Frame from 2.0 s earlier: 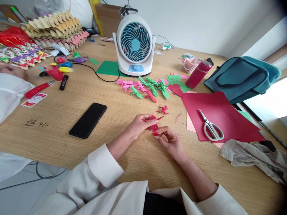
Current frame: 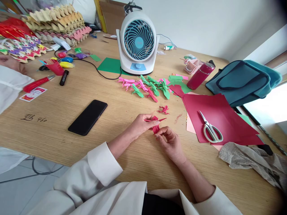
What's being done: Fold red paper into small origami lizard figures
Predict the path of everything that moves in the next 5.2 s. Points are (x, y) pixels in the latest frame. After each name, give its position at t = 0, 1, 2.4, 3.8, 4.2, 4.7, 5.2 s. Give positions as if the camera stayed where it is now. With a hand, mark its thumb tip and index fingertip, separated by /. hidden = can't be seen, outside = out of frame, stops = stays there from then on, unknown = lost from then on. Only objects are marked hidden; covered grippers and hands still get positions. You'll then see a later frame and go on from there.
partly folded red paper lizard: (156, 125) (158, 123) (158, 123) (168, 138) (170, 146) (172, 148) (162, 130)
left hand: (162, 123)/(158, 124) (161, 119)/(158, 123) (162, 123)/(161, 124) (167, 142)/(174, 146) (171, 151)/(175, 157) (171, 151)/(180, 155) (166, 127)/(163, 131)
right hand: (156, 135)/(158, 136) (158, 131)/(159, 135) (165, 129)/(166, 128) (171, 130)/(169, 127) (173, 137)/(170, 135) (176, 138)/(173, 140) (172, 129)/(169, 123)

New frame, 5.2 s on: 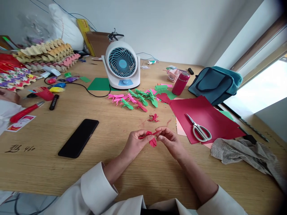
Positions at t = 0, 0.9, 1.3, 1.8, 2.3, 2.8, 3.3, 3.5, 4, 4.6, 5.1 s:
partly folded red paper lizard: (152, 139) (152, 139) (151, 136) (152, 140) (150, 140) (151, 141) (151, 145) (151, 145) (152, 144) (151, 139) (151, 140)
right hand: (160, 137)/(157, 131) (153, 142)/(153, 143) (150, 143)/(154, 147) (150, 143)/(155, 149) (148, 146)/(154, 151) (148, 146)/(153, 151) (157, 137)/(156, 134) (156, 138)/(156, 138) (157, 139)/(155, 141) (157, 139)/(157, 140) (159, 136)/(156, 141)

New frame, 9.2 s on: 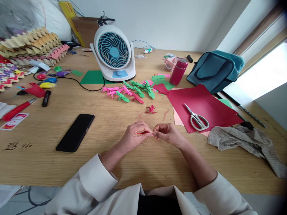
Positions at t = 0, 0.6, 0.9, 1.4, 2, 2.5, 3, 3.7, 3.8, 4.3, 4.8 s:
left hand: (153, 134)/(152, 135) (151, 131)/(152, 133) (151, 131)/(152, 132) (152, 131)/(151, 132) (149, 129)/(149, 132) (150, 129)/(148, 132) (149, 130)/(149, 133) (149, 127)/(150, 129) (150, 128)/(150, 129) (150, 128)/(150, 127) (147, 133)/(153, 125)
right hand: (152, 134)/(154, 136) (151, 132)/(153, 135) (152, 131)/(153, 134) (152, 132)/(154, 134) (153, 129)/(154, 131) (154, 131)/(151, 132) (155, 131)/(152, 134) (148, 132)/(148, 134) (147, 132)/(148, 135) (145, 134)/(147, 136) (151, 132)/(148, 137)

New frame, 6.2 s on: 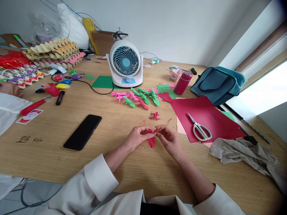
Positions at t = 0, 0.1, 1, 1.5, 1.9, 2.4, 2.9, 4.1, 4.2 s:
right hand: (157, 133)/(156, 128) (157, 133)/(156, 131) (157, 135)/(156, 135) (155, 135)/(156, 135) (156, 134)/(156, 135) (160, 130)/(156, 136) stops

